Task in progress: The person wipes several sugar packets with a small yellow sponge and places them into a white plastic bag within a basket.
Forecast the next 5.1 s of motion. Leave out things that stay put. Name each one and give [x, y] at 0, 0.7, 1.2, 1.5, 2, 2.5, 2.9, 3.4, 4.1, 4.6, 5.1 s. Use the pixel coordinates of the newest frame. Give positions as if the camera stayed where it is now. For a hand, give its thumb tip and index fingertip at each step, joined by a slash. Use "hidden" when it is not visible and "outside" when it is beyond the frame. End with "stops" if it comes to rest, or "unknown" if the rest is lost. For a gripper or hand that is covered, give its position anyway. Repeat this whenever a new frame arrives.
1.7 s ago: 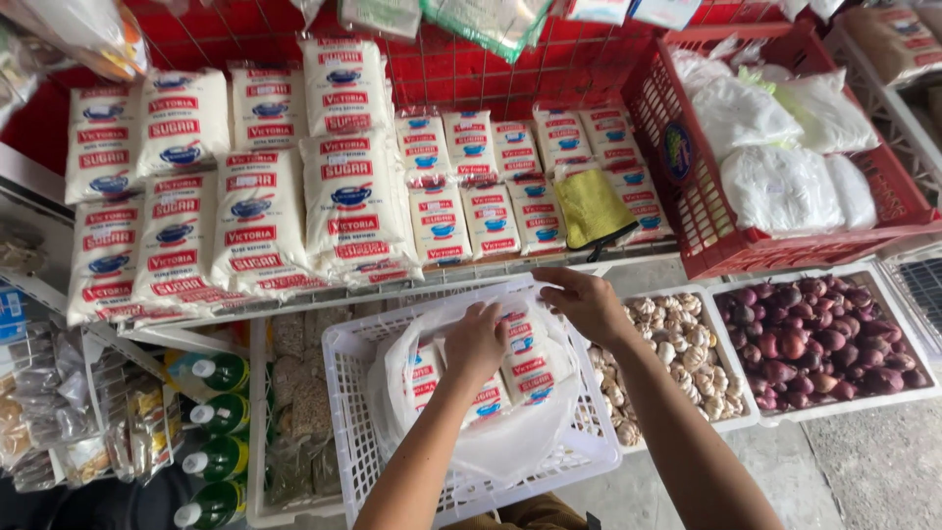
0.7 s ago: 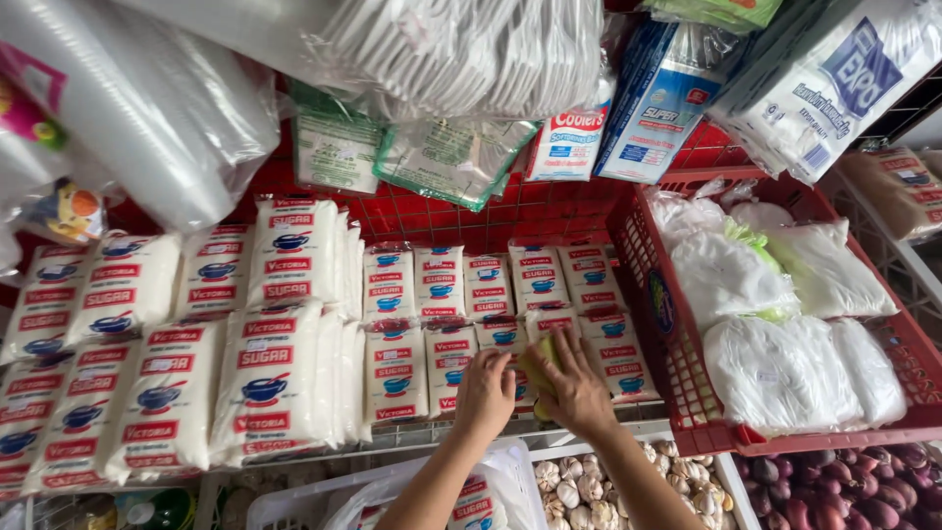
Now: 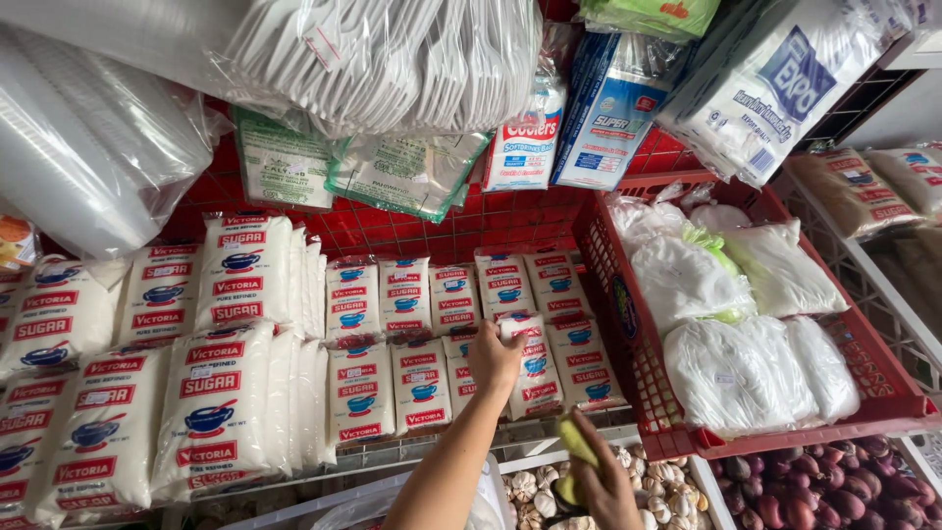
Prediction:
yellow cleaning cloth with black trim: [577, 450] [577, 483] outside outside [457, 431] [505, 494] [486, 466] [420, 427] [474, 378] stops
small Victoria sugar packet: [530, 362] [562, 447] [437, 438] [452, 437] [407, 449] [450, 426] [392, 445] [461, 477] [386, 520] outside outside
left hand: [527, 336]/[502, 337] [560, 385]/[529, 303] [401, 432]/[464, 366] [393, 430]/[453, 400] [372, 440]/[400, 370] [349, 402]/[390, 363] [325, 433]/[387, 400] [417, 439]/[458, 422] [327, 518]/[361, 495] outside outside
right hand: [573, 459]/[574, 415] outside/[549, 491] outside/[424, 510] outside/[336, 504] [468, 427]/[453, 399] [511, 432]/[465, 425] [493, 467]/[494, 389] [418, 408]/[411, 355] [411, 468]/[406, 466] outside outside

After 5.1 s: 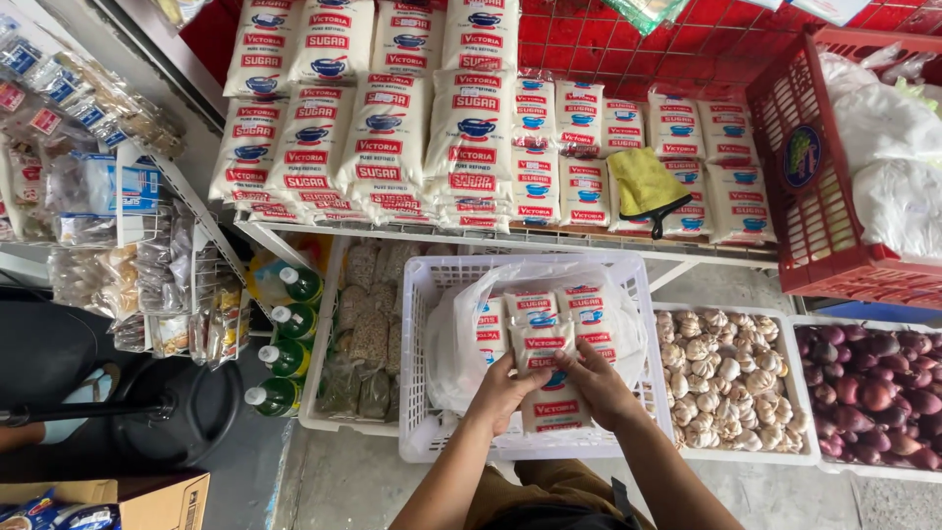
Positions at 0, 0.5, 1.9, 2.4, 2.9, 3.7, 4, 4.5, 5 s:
small Victoria sugar packet: [548, 368] [582, 351] [585, 329] stops
white plastic bag: [533, 353] [519, 358] [539, 350] [533, 350] [540, 355] [537, 380] [543, 372] [551, 374] [534, 357]
left hand: [547, 372]/[544, 355] [484, 367]/[481, 360] [464, 381]/[444, 313] [465, 380]/[447, 312] [471, 364]/[457, 305] [483, 391]/[481, 383] [476, 379]/[482, 370] [504, 358]/[489, 315] [510, 387]/[457, 292]
right hand: [562, 352]/[552, 343] [576, 331]/[585, 321] [494, 324]/[508, 298] [462, 360]/[464, 319] [491, 354]/[489, 328] [661, 391]/[662, 377] [670, 330]/[669, 328] [657, 332]/[683, 294] [603, 380]/[644, 295]

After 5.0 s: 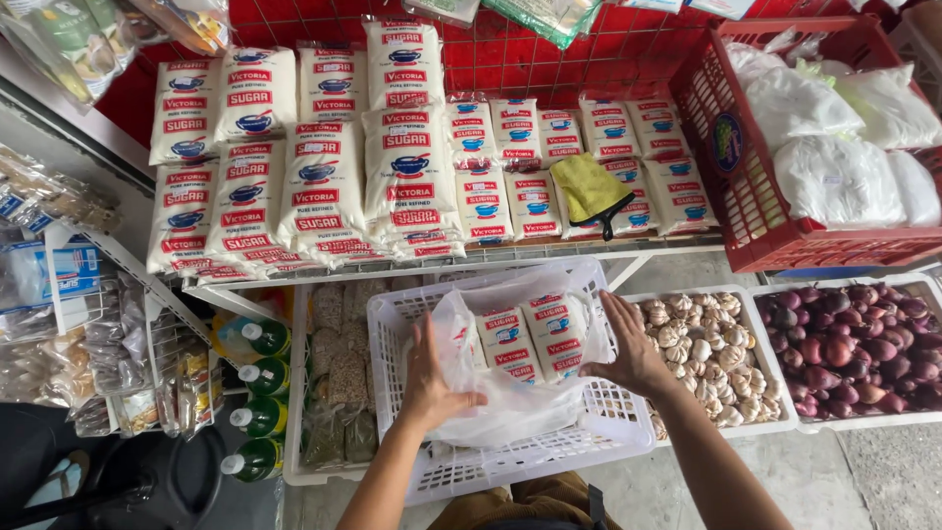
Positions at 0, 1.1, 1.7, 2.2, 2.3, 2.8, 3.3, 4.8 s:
left hand: [489, 402]/[423, 315] [470, 342]/[467, 331] [497, 364]/[475, 323] [486, 359]/[490, 349] [483, 360]/[489, 349] [500, 352]/[489, 351] [516, 344]/[515, 342] [524, 320]/[523, 318]
right hand: [578, 380]/[605, 292] [572, 314]/[560, 322] [567, 306]/[564, 316] [546, 332]/[567, 294] [549, 334]/[568, 297] [549, 330]/[544, 317] [529, 333]/[540, 322] [540, 338]/[538, 324]

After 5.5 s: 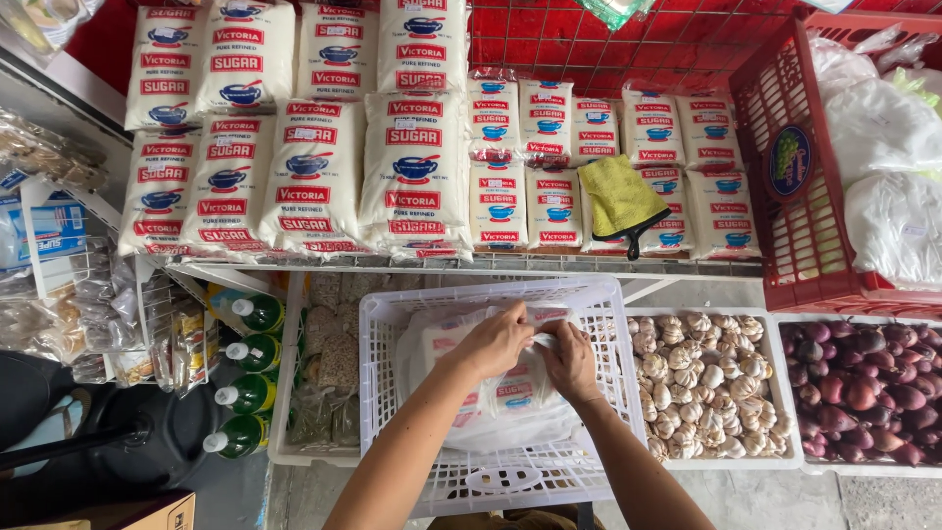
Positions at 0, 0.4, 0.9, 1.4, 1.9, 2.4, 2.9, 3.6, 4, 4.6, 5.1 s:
white plastic bag: [500, 380] [497, 379] [493, 382] [496, 374] [495, 377] [491, 382] [494, 386] [483, 386] [482, 382] [482, 381] [479, 389]
left hand: [533, 344]/[523, 344] [525, 340]/[524, 340] [545, 332]/[543, 321] [527, 320]/[536, 305] [526, 337]/[546, 324] [501, 364]/[497, 355] [525, 366]/[517, 359] [513, 364]/[508, 364] [508, 363]/[500, 362] [504, 359]/[498, 359] [508, 366]/[500, 363]
right hand: [542, 345]/[545, 330] [530, 364]/[531, 340] [527, 376]/[525, 371] [515, 400]/[515, 399] [509, 416]/[512, 412] [508, 423]/[508, 415] [497, 430]/[492, 427] [491, 335]/[492, 329] [514, 372]/[508, 357] [508, 371]/[509, 365] [513, 382]/[499, 379]

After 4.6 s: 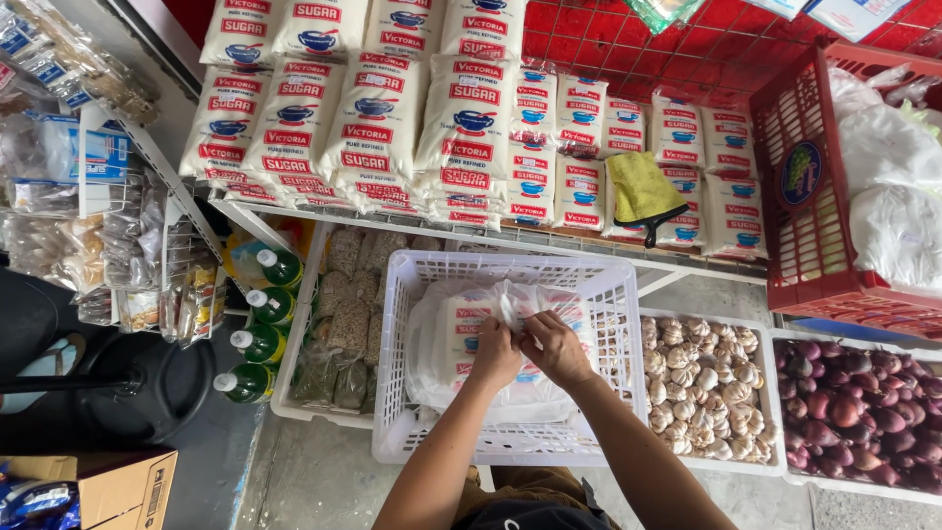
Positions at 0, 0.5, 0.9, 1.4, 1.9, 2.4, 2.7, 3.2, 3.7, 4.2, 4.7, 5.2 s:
left hand: [518, 333]/[512, 333] [522, 339]/[513, 337] [524, 340]/[515, 336] [526, 335]/[517, 335] [520, 330]/[524, 333] [524, 332]/[523, 336] [524, 337]/[521, 335] [516, 336]/[517, 333] [503, 339]/[495, 314] [504, 361]/[507, 325] [505, 341]/[516, 319] [504, 339]/[519, 323]
right hand: [526, 338]/[527, 332] [532, 346]/[521, 340] [528, 339]/[525, 329] [528, 338]/[531, 326] [531, 340]/[529, 326] [526, 341]/[535, 334] [530, 340]/[535, 336] [530, 343]/[538, 341] [549, 330]/[552, 328] [527, 315]/[529, 306] [551, 293]/[555, 291] [540, 299]/[541, 297]

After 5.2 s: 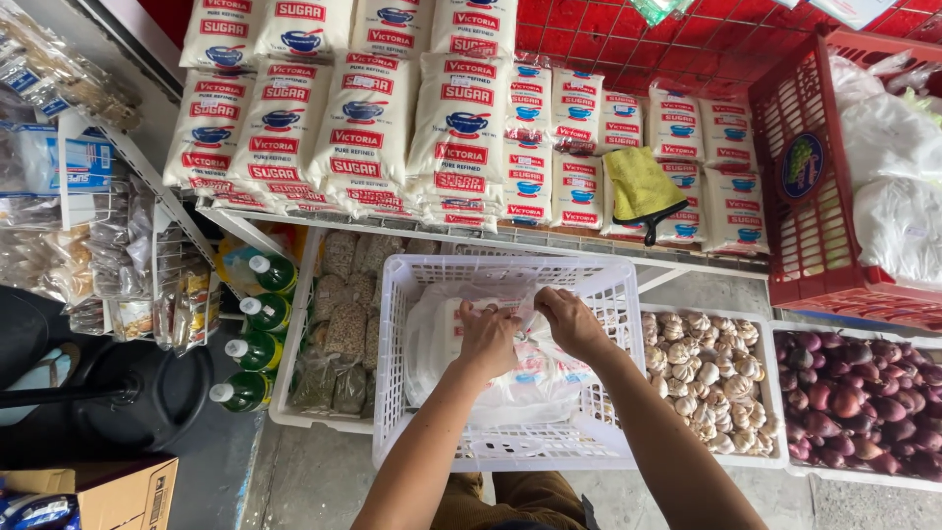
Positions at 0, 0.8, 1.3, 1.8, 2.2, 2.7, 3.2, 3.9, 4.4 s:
white plastic bag: [497, 352] [496, 353] [497, 352] [498, 350] [498, 354] [499, 352] [493, 356] [487, 362] [484, 365]
left hand: [502, 347]/[517, 330] [507, 352]/[515, 340] [521, 329]/[520, 322] [525, 328]/[519, 323] [516, 341]/[521, 324] [506, 386]/[512, 352] [500, 390]/[506, 368] [495, 365]/[497, 312] [494, 355]/[479, 307]
right hand: [538, 306]/[539, 303] [541, 337]/[539, 328] [530, 317]/[524, 316] [526, 357]/[527, 339] [525, 362]/[527, 346] [516, 355]/[522, 341] [523, 355]/[528, 341] [530, 312]/[523, 307] [502, 352]/[508, 336]

